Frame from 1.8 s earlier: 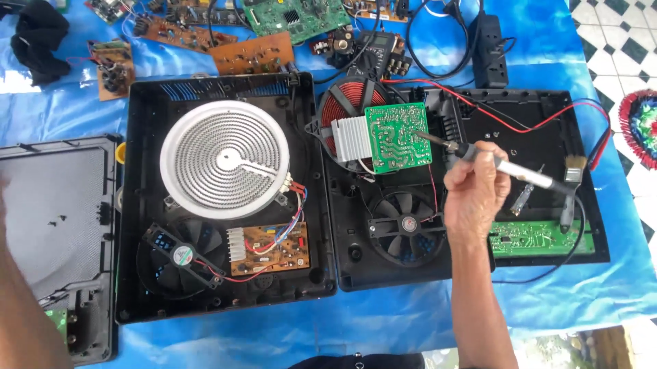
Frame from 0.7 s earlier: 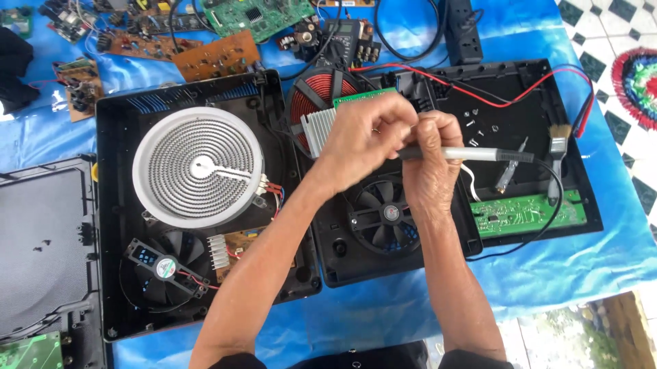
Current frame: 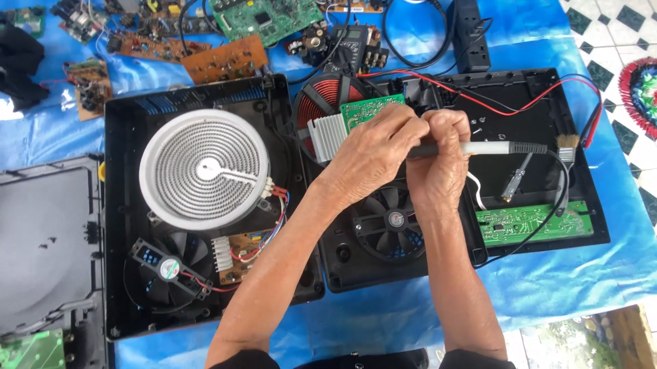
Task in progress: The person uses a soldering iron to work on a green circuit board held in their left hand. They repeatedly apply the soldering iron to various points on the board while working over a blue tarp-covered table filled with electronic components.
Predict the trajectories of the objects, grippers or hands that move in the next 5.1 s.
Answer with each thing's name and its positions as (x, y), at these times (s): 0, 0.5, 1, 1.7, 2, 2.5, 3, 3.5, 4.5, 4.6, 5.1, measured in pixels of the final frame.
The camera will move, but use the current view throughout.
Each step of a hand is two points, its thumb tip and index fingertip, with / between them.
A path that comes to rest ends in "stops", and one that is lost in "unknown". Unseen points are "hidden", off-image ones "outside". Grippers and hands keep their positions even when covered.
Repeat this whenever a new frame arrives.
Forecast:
soldering iron: (458, 149) (456, 148) (495, 143) (439, 140) (425, 149) (406, 156) (400, 158) (400, 164) stops
square green circuit board with heatsink: (368, 112) (368, 112) (368, 112) (376, 133) stops
thin solder wire: (416, 128) (412, 124) (369, 120) hidden hidden hidden hidden hidden hidden hidden hidden
left hand: (418, 135)/(419, 132) (407, 122)/(408, 119) (355, 116)/(351, 125) (340, 122)/(336, 124) (338, 121)/(331, 126) (334, 121)/(333, 124) (333, 126)/(335, 122) (336, 125)/(335, 122) (335, 122)/(332, 116) stops
right hand: (439, 119)/(435, 128) (433, 116)/(426, 120) (540, 123)/(456, 111) (400, 129)/(413, 112) (392, 138)/(401, 124) (379, 142)/(384, 129) (376, 148)/(378, 136) stops

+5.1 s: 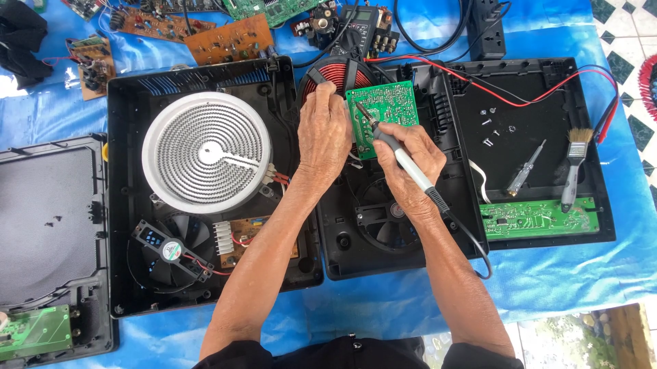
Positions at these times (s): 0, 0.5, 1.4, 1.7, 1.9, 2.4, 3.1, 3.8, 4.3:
soldering iron: (401, 156) (391, 161) (391, 165) (388, 166) (382, 169) (377, 172) (400, 165) (395, 166) (394, 165)
left hand: (343, 108)/(338, 103) (342, 111)/(338, 110) (341, 108)/(335, 116) (342, 109)/(336, 118) (342, 110)/(335, 117) (347, 105)/(339, 115) (357, 106)/(348, 115) stops
right hand: (376, 138)/(379, 126) (369, 146)/(373, 131) (371, 145)/(372, 134) (370, 147)/(371, 135) (364, 153)/(367, 139) (362, 156)/(364, 142) (382, 147)/(382, 134) (376, 147)/(377, 135) (376, 147)/(376, 134)

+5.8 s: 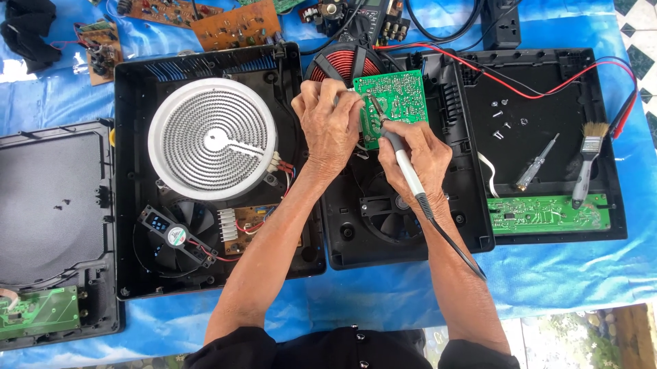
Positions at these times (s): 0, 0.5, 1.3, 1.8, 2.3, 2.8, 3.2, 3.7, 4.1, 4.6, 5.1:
soldering iron: (401, 156) (401, 156) (406, 158) (405, 158) (403, 159) (402, 159) (399, 161) (406, 168) (416, 169) (409, 170) (410, 171)
thin solder wire: (364, 95) (364, 96) (366, 96) (364, 96) (364, 96) (364, 97) (365, 97) (370, 107) stops
right hand: (385, 136)/(384, 124) (384, 136)/(384, 126) (389, 135)/(388, 127) (389, 136)/(388, 129) (386, 137)/(385, 128) (387, 139)/(387, 131) (384, 141)/(385, 132) (384, 152)/(390, 139) (397, 150)/(401, 139) (392, 152)/(392, 138) (392, 153)/(392, 139)

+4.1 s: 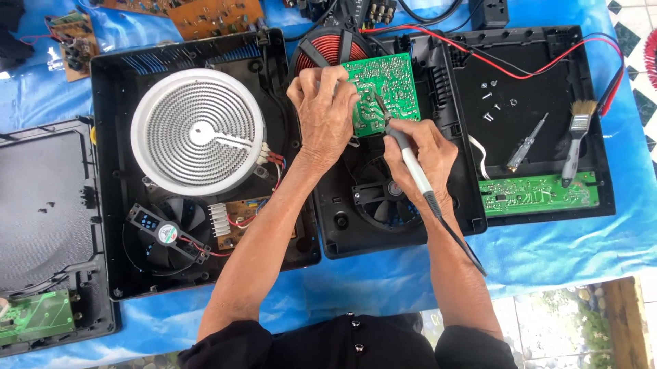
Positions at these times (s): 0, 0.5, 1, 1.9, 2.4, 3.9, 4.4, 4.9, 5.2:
left hand: (355, 87)/(347, 97) (356, 90)/(346, 98) (356, 89)/(347, 98) (355, 91)/(347, 101) (354, 90)/(347, 100) (349, 92)/(346, 103) (349, 99)/(348, 109) (349, 104)/(348, 111) (351, 104)/(348, 110)

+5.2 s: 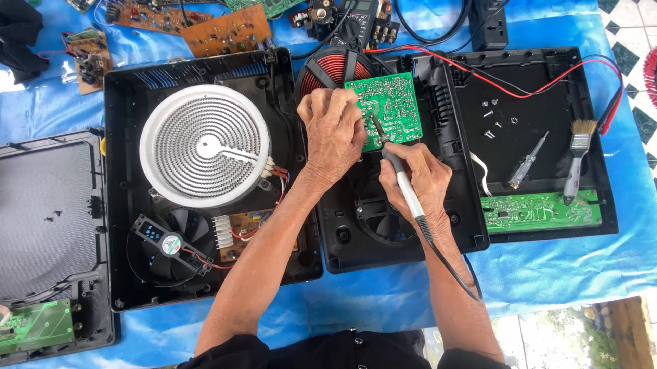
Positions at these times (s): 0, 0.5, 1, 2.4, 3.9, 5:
left hand: (355, 121)/(351, 127) (346, 115)/(345, 116) (356, 117)/(356, 113) (363, 119)/(358, 121) (353, 117)/(351, 125) (353, 116)/(349, 124)

